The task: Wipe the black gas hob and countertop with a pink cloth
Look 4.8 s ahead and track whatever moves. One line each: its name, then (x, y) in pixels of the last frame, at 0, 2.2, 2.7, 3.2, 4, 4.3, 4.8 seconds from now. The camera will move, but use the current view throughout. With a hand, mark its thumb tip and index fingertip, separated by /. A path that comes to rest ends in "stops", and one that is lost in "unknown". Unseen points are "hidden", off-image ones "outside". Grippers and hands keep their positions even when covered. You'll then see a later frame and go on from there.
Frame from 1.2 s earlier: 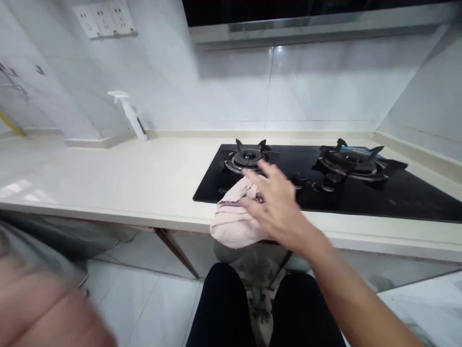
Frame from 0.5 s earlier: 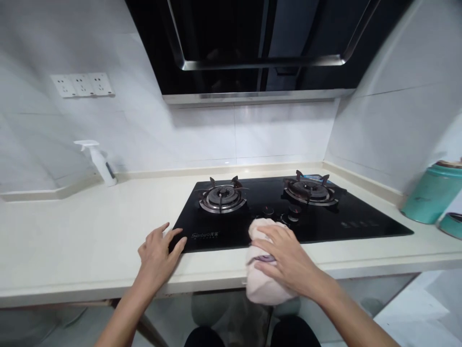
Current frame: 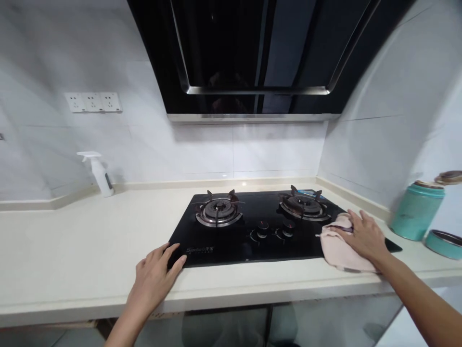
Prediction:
pink cloth: (345, 244) (265, 207) (262, 215) (251, 222) (274, 224) (274, 224) (271, 211)
right hand: (335, 223)/(348, 212) (254, 202)/(257, 197) (249, 216)/(249, 207) (244, 238)/(243, 219) (274, 232)/(268, 220) (275, 237)/(265, 218) (268, 214)/(268, 208)

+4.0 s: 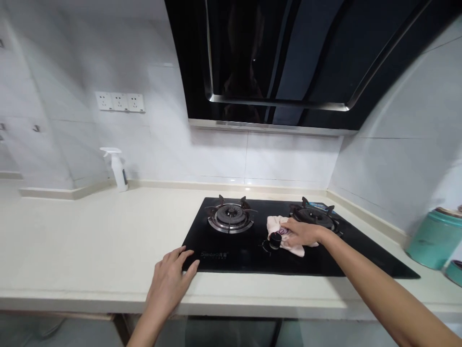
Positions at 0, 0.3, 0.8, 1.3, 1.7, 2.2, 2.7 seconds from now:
pink cloth: (286, 235) (285, 235) (283, 221) (309, 238) (330, 275) (231, 267) (211, 273)
left hand: (194, 260)/(193, 253) (194, 261)/(193, 253) (193, 260)/(192, 253) (194, 261)/(193, 253) (195, 261)/(194, 253) (194, 257)/(192, 247) (189, 258)/(188, 243)
right hand: (286, 244)/(280, 230) (287, 248)/(276, 228) (280, 224)/(279, 218) (310, 242)/(303, 230) (326, 282)/(322, 266) (223, 278)/(225, 258) (257, 268)/(251, 259)

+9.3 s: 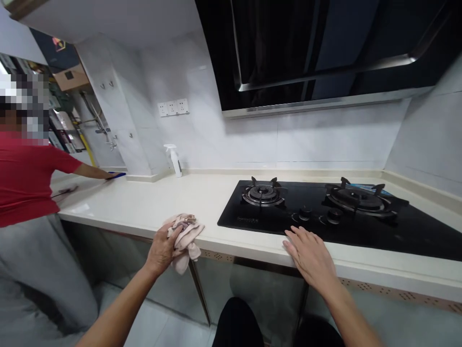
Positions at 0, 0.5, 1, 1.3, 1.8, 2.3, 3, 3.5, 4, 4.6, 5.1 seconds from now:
pink cloth: (184, 240) (210, 241) (287, 247) (285, 251) (206, 241) (217, 241) (284, 245) (282, 252) (261, 249) (301, 258) (336, 263)
left hand: (185, 243)/(184, 227) (214, 250)/(212, 230) (303, 260)/(299, 244) (291, 266)/(291, 248) (204, 245)/(206, 231) (220, 251)/(219, 232) (307, 274)/(301, 244) (278, 270)/(274, 241) (227, 243)/(229, 237) stops
right hand: (287, 243)/(286, 231) (286, 243)/(286, 231) (296, 240)/(291, 226) (294, 241)/(290, 226) (289, 242)/(287, 228) (287, 242)/(287, 228) (300, 241)/(294, 227) (279, 271)/(284, 242) (252, 262)/(246, 236) (312, 273)/(297, 250) unknown

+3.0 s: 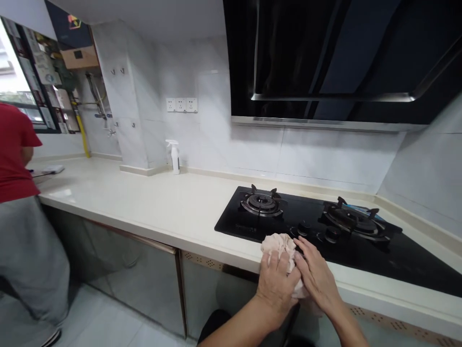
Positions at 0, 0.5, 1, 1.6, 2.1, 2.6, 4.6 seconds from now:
pink cloth: (282, 260) (280, 267) (258, 262) (298, 276) (333, 285) (371, 295) (372, 295)
left hand: (303, 294)/(300, 261) (275, 287)/(274, 255) (223, 252)/(225, 245) stops
right hand: (300, 258)/(294, 243) (276, 287)/(283, 257) (246, 275)/(243, 246) (308, 293)/(295, 267) unknown

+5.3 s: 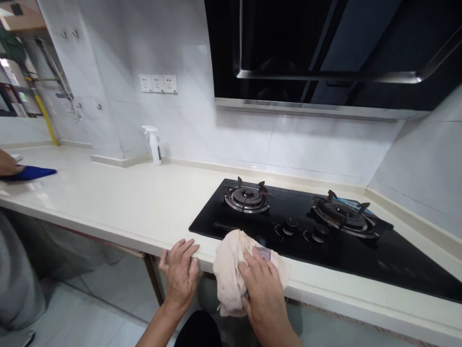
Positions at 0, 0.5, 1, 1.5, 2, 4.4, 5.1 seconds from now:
pink cloth: (245, 271) (338, 297) (367, 305) (243, 268) (242, 262) (264, 247) (294, 269)
left hand: (194, 258)/(200, 248) (194, 258)/(200, 248) (195, 258)/(201, 248) (195, 258)/(200, 248) (230, 266)/(236, 253) (251, 253)/(255, 245) (316, 280)/(310, 247)
right hand: (244, 292)/(236, 266) (342, 317)/(335, 287) (369, 322)/(367, 294) (238, 285)/(235, 259) (233, 271)/(231, 256) (259, 236)/(260, 228) (312, 247)/(308, 249)

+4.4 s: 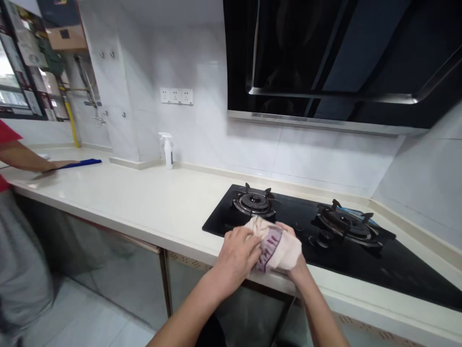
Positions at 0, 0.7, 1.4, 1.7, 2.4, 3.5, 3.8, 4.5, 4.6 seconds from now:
pink cloth: (272, 246) (300, 269) (219, 234) (197, 224) (253, 253) (207, 241) (188, 236) (257, 266) (256, 268)
left hand: (262, 249)/(265, 243) (320, 278)/(315, 249) (219, 236)/(222, 223) (199, 223)/(196, 213) (264, 264)/(263, 247) (204, 244)/(203, 230) (191, 236)/(185, 226) (265, 285)/(262, 270) (264, 288)/(259, 269)
right hand: (268, 237)/(268, 230) (317, 249)/(313, 252) (313, 253)/(310, 261) (314, 255)/(311, 264) (314, 254)/(311, 259) (314, 254)/(311, 262) stops

